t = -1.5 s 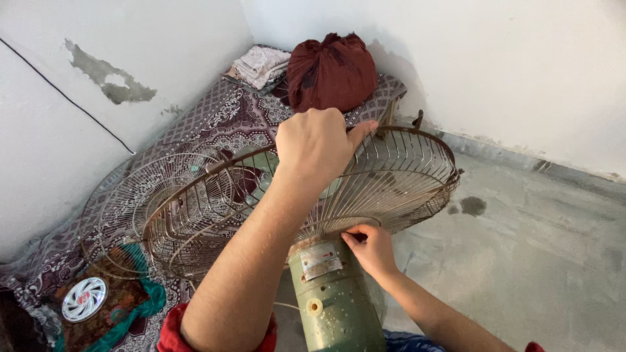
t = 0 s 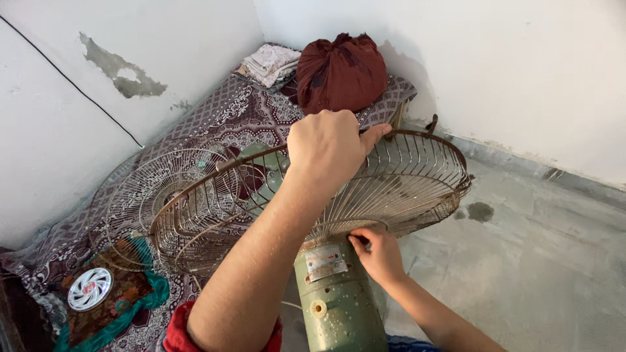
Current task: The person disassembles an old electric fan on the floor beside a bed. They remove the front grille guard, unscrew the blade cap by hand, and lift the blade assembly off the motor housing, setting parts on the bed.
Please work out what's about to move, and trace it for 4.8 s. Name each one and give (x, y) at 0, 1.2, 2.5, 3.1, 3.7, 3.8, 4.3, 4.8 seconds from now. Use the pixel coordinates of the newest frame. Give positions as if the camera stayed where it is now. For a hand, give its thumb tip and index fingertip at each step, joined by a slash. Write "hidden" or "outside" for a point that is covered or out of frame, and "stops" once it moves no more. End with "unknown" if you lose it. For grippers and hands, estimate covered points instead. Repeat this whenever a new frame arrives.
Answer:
rusty wire rear fan guard: (321, 198) (322, 202) (442, 267) stops
small metal screw: hidden hidden hidden hidden (166, 276) (166, 276) (181, 259) (162, 272)
left hand: (389, 131)/(340, 153) (384, 128)/(343, 146) (133, 264)/(66, 239) (50, 329)/(29, 310) (140, 287)/(136, 278) (143, 285)/(139, 280) (147, 283)/(146, 282) (150, 275)/(153, 270)
right hand: (351, 237)/(355, 233) (357, 239)/(358, 233) (159, 310)/(168, 297) (92, 313)/(101, 306) (163, 282)/(171, 271) (162, 282)/(172, 272) (178, 261)/(180, 260) (165, 272)/(168, 265)

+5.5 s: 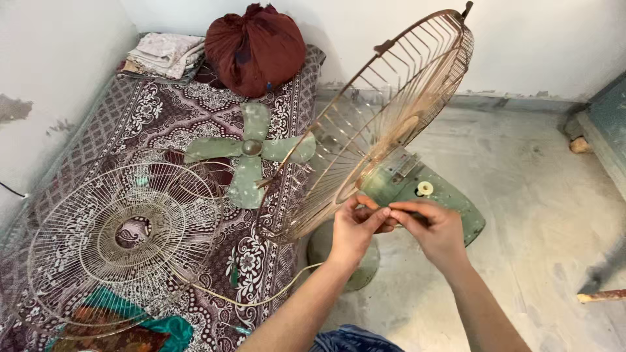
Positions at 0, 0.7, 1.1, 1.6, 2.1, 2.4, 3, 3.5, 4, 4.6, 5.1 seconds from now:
rusty wire rear fan guard: (377, 137) (377, 137) (372, 151) (366, 155) (369, 159) (368, 160) (379, 167) (374, 162) (372, 159) (382, 160) (377, 155)
small metal screw: (388, 208) (386, 189) (377, 188) (370, 187) (370, 185) (370, 188) (381, 194) (380, 195) (386, 195) (385, 198) hidden
left hand: (388, 205)/(379, 201) (326, 160)/(333, 152) (359, 173)/(369, 162) (366, 168)/(371, 160) (367, 172)/(368, 164) (366, 173)/(367, 165) (370, 179)/(365, 170) (367, 184)/(370, 176) (370, 174)/(362, 160) (367, 208)/(388, 172) (366, 201)/(381, 167)
right hand: (398, 216)/(396, 206) (386, 194)/(388, 188) (376, 191)/(380, 187) (373, 191)/(376, 187) (372, 189)/(376, 187) (372, 192)/(377, 189) (377, 197)/(382, 193) (377, 199)/(382, 197) (387, 200)/(392, 195) (388, 201)/(387, 199) (429, 184)/(432, 180)

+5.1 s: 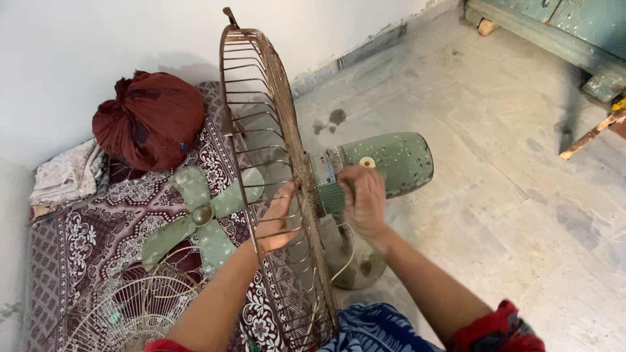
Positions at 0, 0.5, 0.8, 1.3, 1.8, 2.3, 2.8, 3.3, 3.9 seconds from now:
left hand: (304, 223)/(298, 183) (228, 207)/(227, 208) (282, 192)/(290, 190) (283, 183)/(297, 187) (282, 187)/(294, 189) (285, 185)/(294, 189) stops
right hand: (344, 180)/(344, 176) (318, 162)/(316, 154) (316, 164)/(313, 159) (316, 163)/(312, 156) (315, 172)/(312, 164) (320, 215)/(322, 208) stops

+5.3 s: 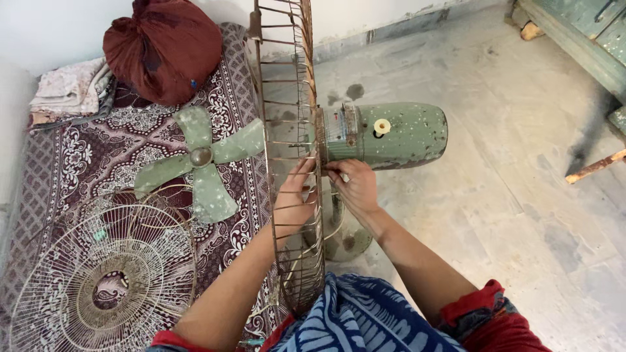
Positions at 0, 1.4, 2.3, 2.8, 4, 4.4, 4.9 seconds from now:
left hand: (314, 192)/(312, 156) (318, 186)/(327, 177) (319, 199)/(320, 164) stops

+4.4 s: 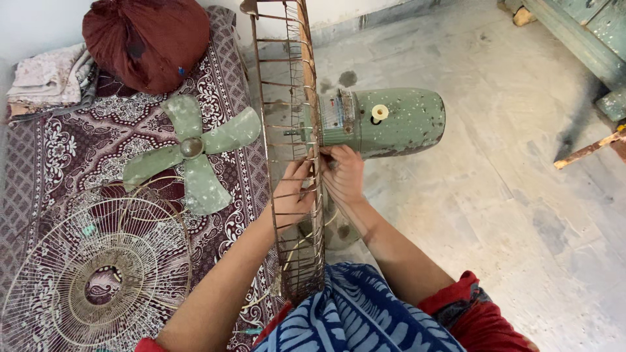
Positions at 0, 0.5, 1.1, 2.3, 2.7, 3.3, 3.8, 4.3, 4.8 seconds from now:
rusty wire rear fan guard: (295, 135) (295, 133) (295, 132) (296, 133) (284, 133) (284, 121) (299, 121) (300, 135) (302, 139)
left hand: (310, 191)/(311, 158) (309, 192)/(311, 154) (280, 176)/(280, 163) (313, 161)/(296, 148) (293, 115)/(290, 126) (254, 104)/(289, 103) (279, 53)/(285, 57) (283, 81)/(294, 80) (284, 49)/(295, 52)
right hand: (323, 162)/(321, 153) (326, 159)/(320, 151) (355, 113)/(358, 103) (357, 120)/(359, 111) (357, 118)/(360, 108) (356, 119)/(360, 110) (353, 125)/(356, 115) (356, 123)/(358, 113) (360, 125)/(361, 119)

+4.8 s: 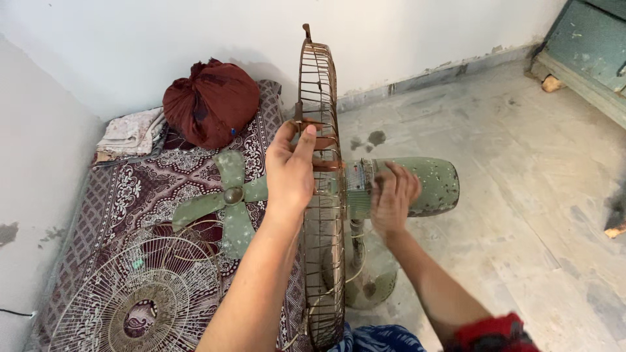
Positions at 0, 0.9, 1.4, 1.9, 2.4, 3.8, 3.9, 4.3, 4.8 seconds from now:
rusty wire rear fan guard: (323, 194) (318, 187) (322, 187) (323, 182) (327, 186) (298, 190) (300, 189) (299, 190) (305, 194)
left hand: (311, 125)/(320, 126) (314, 206)/(329, 212) (344, 227)/(359, 231) (334, 216)/(353, 217) (340, 229)/(342, 218) (319, 204)/(320, 204) (321, 201)/(321, 201) (326, 217)/(332, 216) (340, 231)/(356, 229)
right hand: (378, 181)/(379, 175) (350, 229)/(352, 224) (348, 227)/(353, 223) (354, 212)/(359, 207) (359, 172)/(362, 166) (360, 174)/(363, 174) (360, 174)/(363, 174) (360, 176)/(361, 174) (360, 180)/(365, 180)

